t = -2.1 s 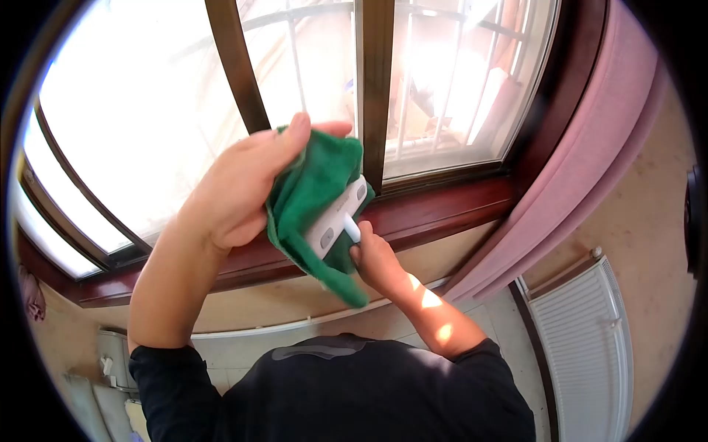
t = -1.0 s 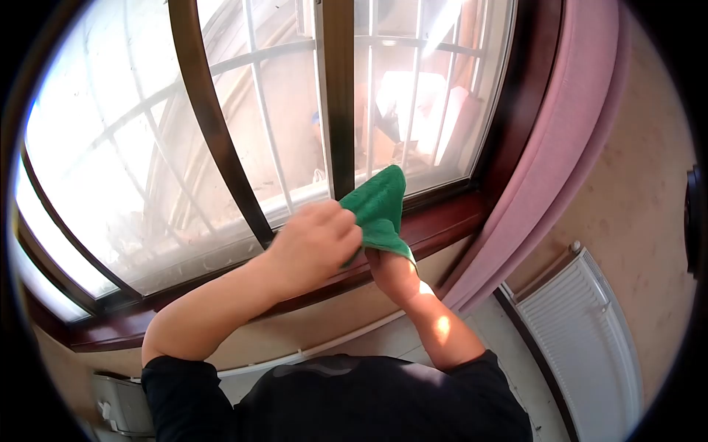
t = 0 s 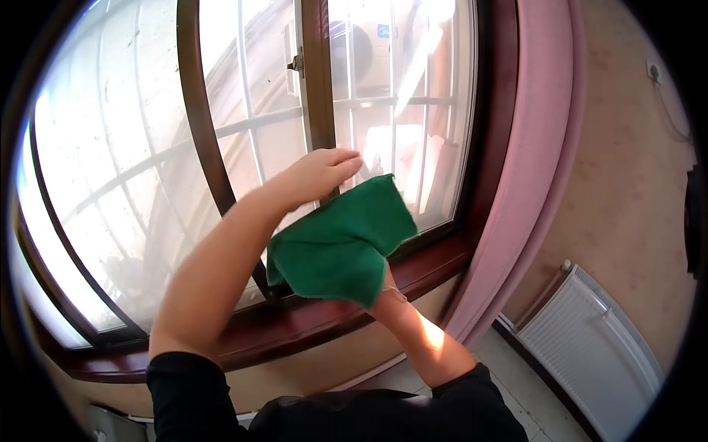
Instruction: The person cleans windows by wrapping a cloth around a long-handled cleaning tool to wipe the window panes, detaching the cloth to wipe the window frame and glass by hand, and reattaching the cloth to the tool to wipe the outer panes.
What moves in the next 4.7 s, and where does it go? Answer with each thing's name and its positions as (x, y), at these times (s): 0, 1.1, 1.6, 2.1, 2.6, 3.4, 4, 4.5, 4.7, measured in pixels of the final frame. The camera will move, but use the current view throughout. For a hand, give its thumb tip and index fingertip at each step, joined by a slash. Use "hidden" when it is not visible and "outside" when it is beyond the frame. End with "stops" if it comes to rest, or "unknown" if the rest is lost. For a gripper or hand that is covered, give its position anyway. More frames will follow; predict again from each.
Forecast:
green cloth: (341, 243) (381, 257) (342, 256) (361, 245) (310, 118) hidden hidden hidden outside
long-handled flat mop with metal pole: hidden hidden hidden (404, 354) (367, 280) (348, 47) outside outside outside
left hand: (358, 170)/(356, 163) (336, 266)/(363, 244) (282, 260)/(290, 250) (330, 327)/(328, 307) (363, 249)/(370, 247) outside (264, 26)/(268, 25) (239, 98)/(247, 98) (243, 107)/(251, 106)
right hand: (338, 261)/(337, 239) (362, 275)/(361, 254) (365, 280)/(360, 274) (384, 252)/(380, 263) (388, 248)/(396, 214) (385, 248)/(389, 206) (353, 71)/(356, 40) (441, 79)/(443, 58) (476, 78)/(477, 59)

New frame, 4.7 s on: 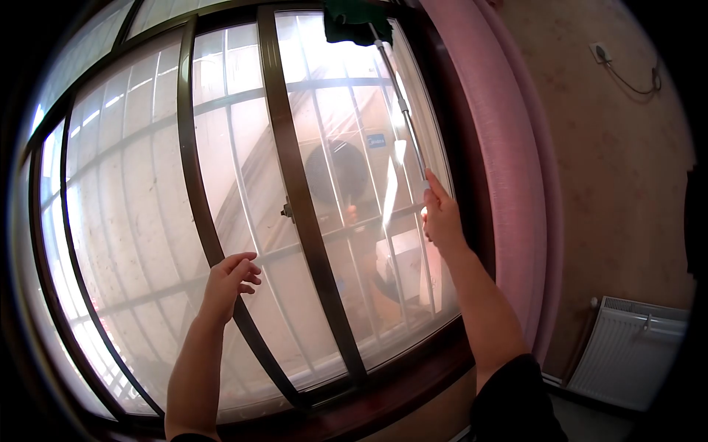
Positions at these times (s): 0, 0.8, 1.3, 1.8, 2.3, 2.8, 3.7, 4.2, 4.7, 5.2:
green cloth: (356, 21) (385, 26) (375, 21) (371, 23) (341, 18) (278, 19) (242, 29) (360, 27) (357, 16) (295, 20)
long-handled flat mop with metal pole: (403, 106) (435, 109) (430, 104) (431, 106) (394, 105) (330, 111) (301, 126) (400, 107) (411, 95) (353, 100)
left hand: (247, 260)/(254, 256) (224, 298)/(233, 297) (237, 308)/(246, 307) (252, 302)/(262, 303) (421, 135)/(416, 147) (353, 149)/(367, 159) (324, 165)/(339, 174) (369, 214)/(371, 216) (235, 278)/(234, 263) (212, 306)/(211, 295)
right hand: (427, 191)/(425, 170) (457, 190)/(460, 169) (454, 196)/(457, 161) (461, 204)/(461, 168) (430, 217)/(429, 172) (367, 239)/(370, 185) (338, 243)/(344, 204) (417, 194)/(426, 166) (434, 185)/(438, 150) (385, 207)/(387, 167)

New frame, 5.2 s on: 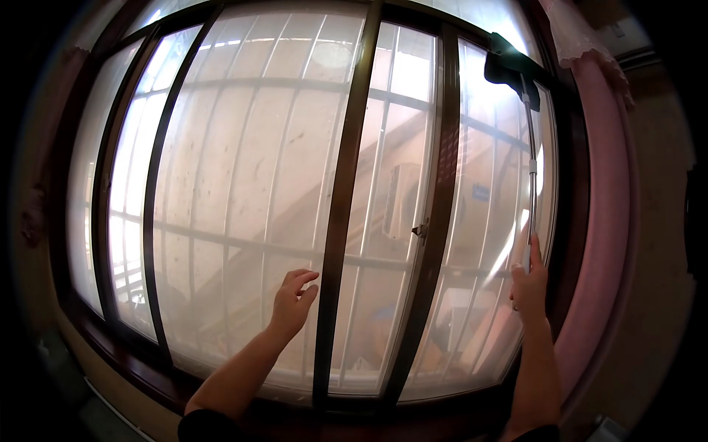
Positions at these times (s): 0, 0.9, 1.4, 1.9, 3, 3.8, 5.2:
green cloth: (511, 69) (444, 61) (411, 114) (356, 137) (320, 143) (263, 61) (249, 102)
long-handled flat mop with metal pole: (532, 167) (452, 208) (397, 276) (363, 293) (345, 289) (320, 161) (301, 217)
left hand: (314, 287)/(316, 275) (281, 304)/(284, 294) (316, 326)/(322, 318) (363, 340)/(357, 318) (354, 351)/(343, 319) (264, 324)/(265, 303) (276, 340)/(274, 326)
right hand: (521, 271)/(533, 237) (433, 313)/(451, 293) (382, 372)/(391, 361) (357, 377)/(357, 383) (361, 352)/(347, 364) (355, 219)/(337, 231) (356, 302)/(344, 311)

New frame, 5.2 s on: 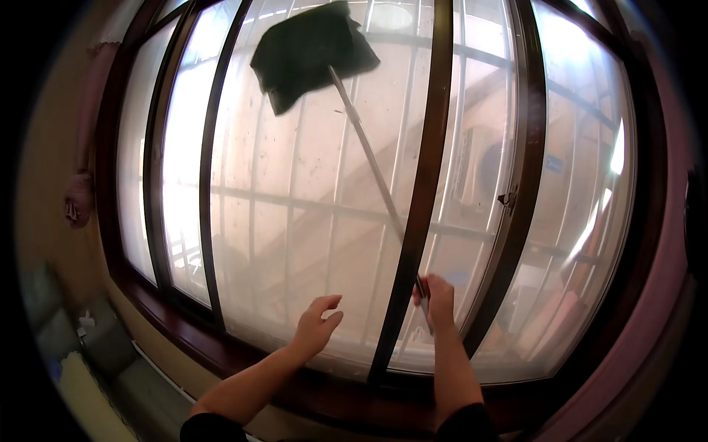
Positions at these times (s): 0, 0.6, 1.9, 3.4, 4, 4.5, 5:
green cloth: (310, 53) (261, 16) (378, 14) (433, 349) (434, 360) (433, 359) (399, 368)
long-handled flat mop with metal pole: (376, 177) (362, 112) (442, 145) (493, 271) (500, 300) (529, 355) (542, 328)
left hand: (341, 314)/(340, 298) (303, 301)/(302, 286) (335, 315)/(334, 303) (451, 300)/(445, 283) (433, 336)/(452, 326) (428, 329)/(427, 327) (408, 320)/(408, 328)
right hand: (433, 275)/(418, 284) (444, 157)/(404, 172) (454, 194)/(444, 203) (482, 402)/(467, 411) (474, 425)/(474, 427) (462, 426)/(465, 427) (468, 426)/(467, 429)

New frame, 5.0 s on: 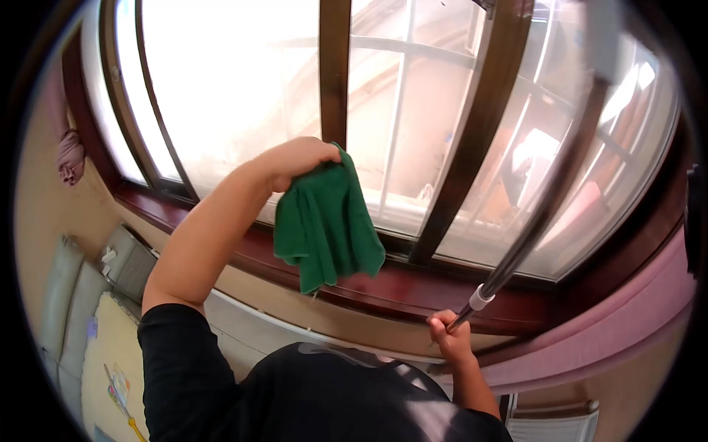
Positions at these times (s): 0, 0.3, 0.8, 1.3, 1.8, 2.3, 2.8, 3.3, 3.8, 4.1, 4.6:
green cloth: (327, 223) (245, 204) (192, 190) (224, 183) (221, 121) (175, 69) (119, 100) (142, 85) (166, 75) (156, 73) (145, 33)
long-handled flat mop with metal pole: (550, 210) (382, 245) (306, 274) (285, 262) (273, 251) (171, 200) (125, 196) (136, 163) (150, 151) (145, 143) (145, 102)
left hand: (338, 156)/(342, 167) (253, 126)/(259, 139) (204, 124)/(208, 138) (228, 143)/(218, 128) (241, 266)/(227, 237) (169, 232)/(160, 213) (124, 210)/(126, 201) (133, 171)/(139, 167) (143, 159)/(152, 158) (138, 153)/(146, 152) (139, 112)/(148, 112)
right hand: (432, 322)/(431, 326) (419, 338)/(428, 344) (381, 341)/(396, 344) (343, 329)/(359, 334) (285, 305)/(293, 308) (181, 273)/(181, 253) (176, 240)/(180, 235) (180, 195)/(184, 191) (177, 189)/(180, 186) (170, 207)/(173, 204) (171, 240)/(176, 239)

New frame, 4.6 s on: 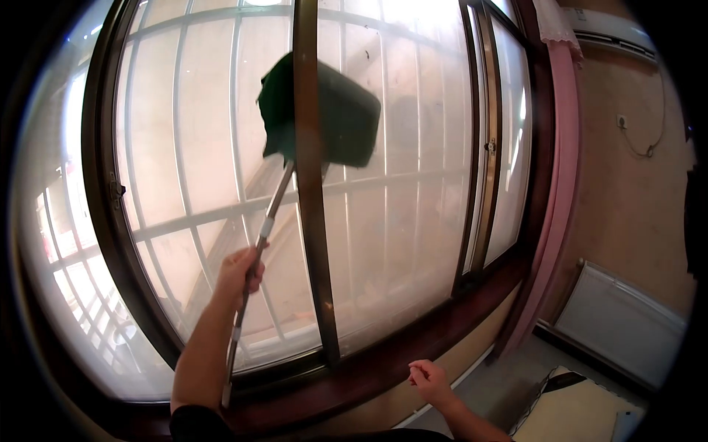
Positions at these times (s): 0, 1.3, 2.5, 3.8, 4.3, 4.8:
green cloth: (321, 114) (353, 80) (338, 67) (345, 21) (364, 41) (382, 60)
long-handled flat mop with metal pole: (265, 230) (271, 218) (286, 220) (270, 179) (286, 101) (308, 210)
left hand: (253, 246)/(267, 247) (269, 198)/(280, 203) (284, 191)/(294, 181) (255, 249)/(263, 248) (281, 108)/(292, 120) (281, 271)/(291, 276)
right hand: (413, 369)/(410, 367) (413, 380)/(410, 379) (266, 379)/(265, 366) (268, 349)/(270, 326) (314, 366)/(314, 346) (334, 380)/(333, 364)

